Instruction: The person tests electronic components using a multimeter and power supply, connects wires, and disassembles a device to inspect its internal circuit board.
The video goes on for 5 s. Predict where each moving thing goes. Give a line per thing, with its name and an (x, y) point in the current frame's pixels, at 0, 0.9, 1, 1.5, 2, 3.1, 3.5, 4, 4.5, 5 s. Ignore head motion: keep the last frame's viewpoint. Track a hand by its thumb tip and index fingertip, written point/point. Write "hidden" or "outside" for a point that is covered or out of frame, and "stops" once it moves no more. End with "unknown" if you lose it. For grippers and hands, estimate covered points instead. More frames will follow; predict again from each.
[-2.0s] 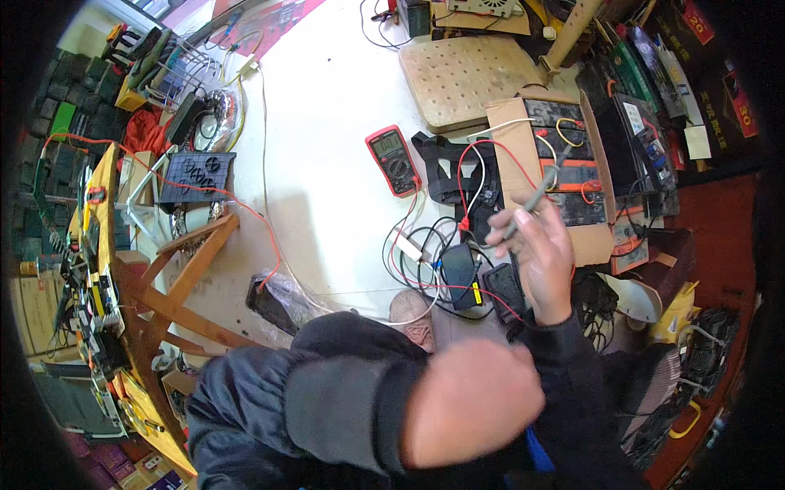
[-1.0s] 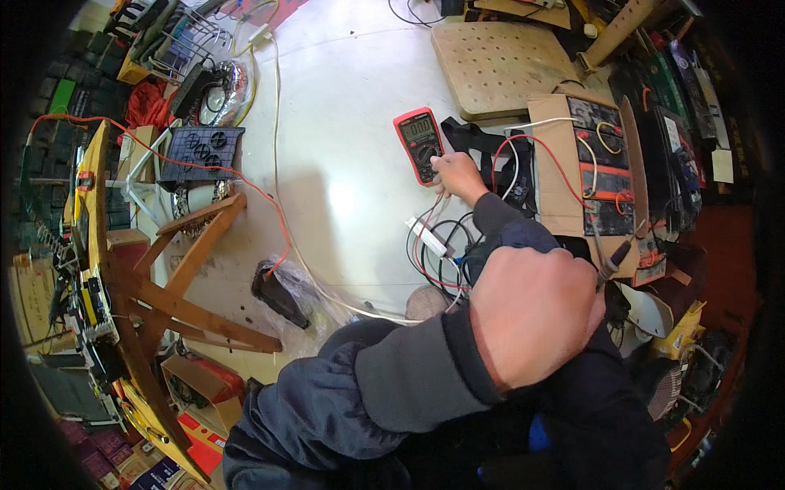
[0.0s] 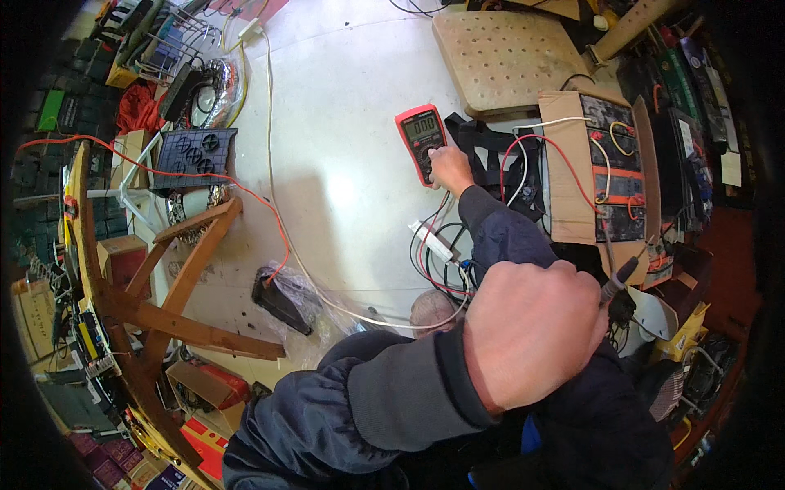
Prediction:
grey test probe with black lead: (618, 281) (613, 291) (614, 291) (608, 281) (613, 288) (608, 282) (608, 279) (590, 270) (569, 235) (579, 160)
left hand: (597, 313)/(564, 312) (597, 322)/(558, 323) (598, 322)/(559, 323) (589, 310)/(553, 312) (593, 316)/(558, 319) (589, 311)/(552, 314) (589, 309)/(553, 312) (577, 304)/(552, 300) (573, 312)/(523, 306) (556, 325)/(515, 308)
right hand: (423, 155)/(436, 160) (439, 166)/(444, 178) (437, 165)/(442, 177) (428, 153)/(437, 164) (434, 154)/(440, 167) (428, 156)/(430, 167) (432, 158)/(438, 172) (553, 235)/(546, 241) (566, 266)/(550, 266) (572, 167)/(562, 177)

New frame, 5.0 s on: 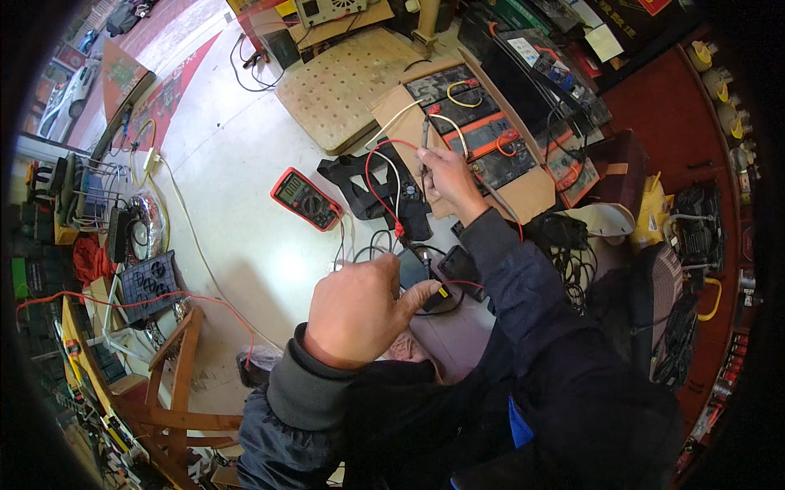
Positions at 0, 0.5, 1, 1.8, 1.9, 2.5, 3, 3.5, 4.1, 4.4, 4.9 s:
grey test probe with black lead: (424, 141) (418, 133) (421, 130) (419, 129) stops
left hand: (431, 291)/(385, 295) (431, 288)/(385, 291) (434, 287)/(386, 291) (437, 287)/(391, 295) (438, 286)/(390, 294) (435, 284)/(391, 291) (440, 284)/(393, 292) (437, 286)/(391, 291) (441, 290)/(402, 286) (458, 322)/(428, 304) (482, 381)/(473, 374)
right hand: (421, 151)/(418, 164) (414, 134)/(412, 147) (420, 134)/(414, 143) (418, 130)/(413, 139) (418, 130)/(413, 140) (412, 132)/(415, 142) (418, 129)/(412, 136) (418, 123)/(413, 129) (443, 152)/(444, 147) (424, 239)/(419, 233) (425, 319)/(424, 312)

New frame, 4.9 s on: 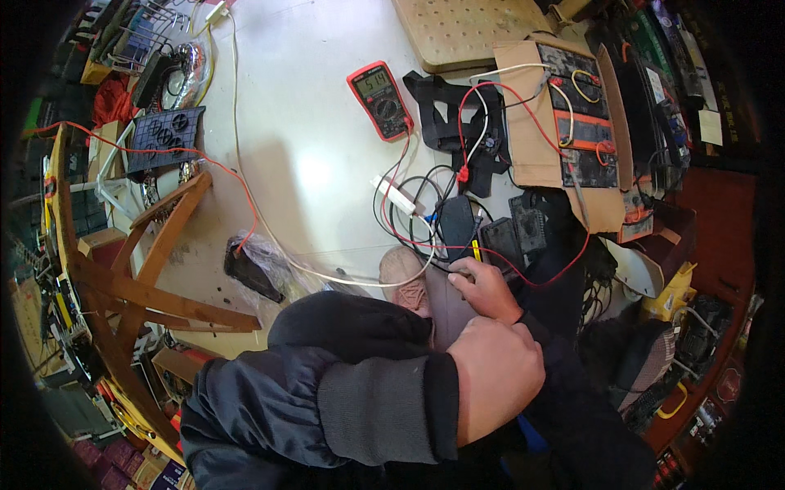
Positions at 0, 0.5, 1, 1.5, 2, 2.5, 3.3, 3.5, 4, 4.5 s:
white power strip: (395, 195) (395, 195) (395, 195) (395, 195) (403, 196) (364, 187) (373, 227) (399, 222) (403, 232) (413, 229)
black charger plug with cord: (459, 269) (490, 246) (476, 232) (487, 265) (509, 257) (499, 261) (436, 246) (414, 234) (409, 234) (406, 237)
left hand: (515, 373)/(508, 362) (499, 376)/(493, 370) (396, 218)/(372, 218) (366, 209)/(368, 199) (388, 194)/(397, 201) (367, 193)/(354, 194) (346, 216)/(351, 211) (362, 202)/(378, 216) (365, 212)/(388, 216) (380, 220)/(390, 206)
right hand: (454, 277)/(454, 269) (478, 246)/(484, 241) (464, 233)/(479, 229) (472, 271)/(469, 271) (495, 261)/(490, 260) (484, 268)/(481, 267) (438, 259)/(437, 245) (421, 249)/(421, 233) (413, 241)/(414, 229) (408, 241)/(414, 240)

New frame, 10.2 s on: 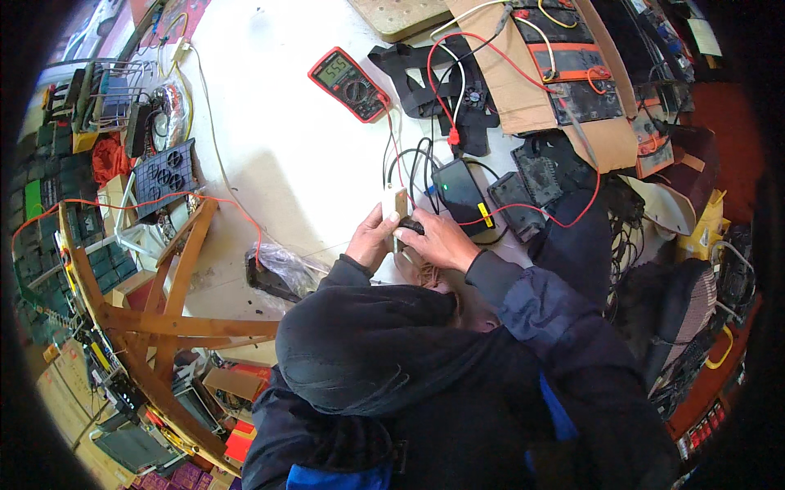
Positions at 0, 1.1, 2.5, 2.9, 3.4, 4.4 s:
white power strip: (395, 216) (396, 218) (270, 241) (282, 210) stops
black charger plug with cord: (410, 225) (406, 226) (471, 213) (481, 224) (476, 244) (499, 280)
left hand: (394, 215)/(400, 198) (393, 216)/(402, 206) (268, 241)/(262, 242) (247, 190)/(226, 186) (354, 99)/(353, 71) (570, 482)/(562, 465)
right hand: (401, 231)/(416, 226) (402, 232)/(414, 234) (468, 225)/(466, 218) (477, 232)/(480, 226) (478, 240)/(485, 233) (465, 259)/(467, 240)

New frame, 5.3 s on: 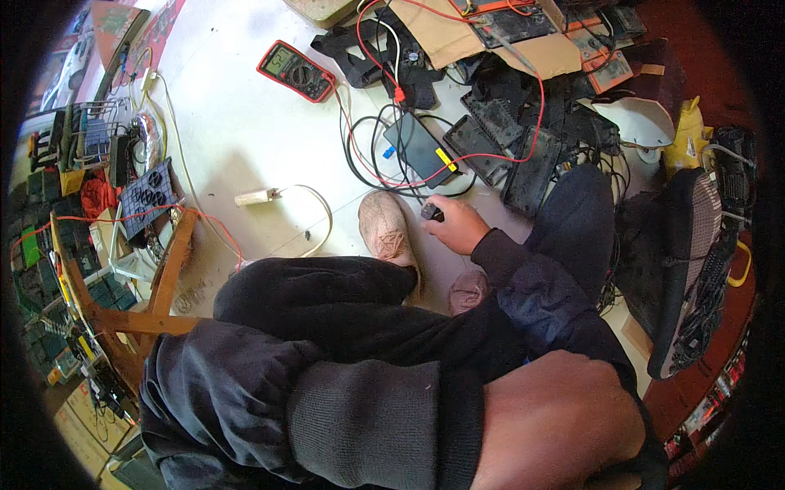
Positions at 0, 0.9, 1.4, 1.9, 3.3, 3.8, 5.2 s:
grey test probe with black lead: outside outside outside outside outside (424, 31) hidden
grey test probe with red lead: (515, 51) (515, 51) (515, 51) (510, 45) (448, 9) (450, 16) hidden
black charger plug with cord: (432, 212) (453, 183) (465, 171) (482, 165) hidden hidden hidden
left hand: outside/(566, 467) outside/(584, 472) outside/(569, 469) outside/(553, 475) (674, 124)/(575, 129) (605, 280)/(545, 252) (568, 266)/(538, 252)
right hand: (424, 223)/(431, 211) (451, 190)/(460, 175) (457, 174)/(462, 160) (505, 47)/(520, 49) outside (428, 28)/(425, 35) (406, 92)/(411, 76)

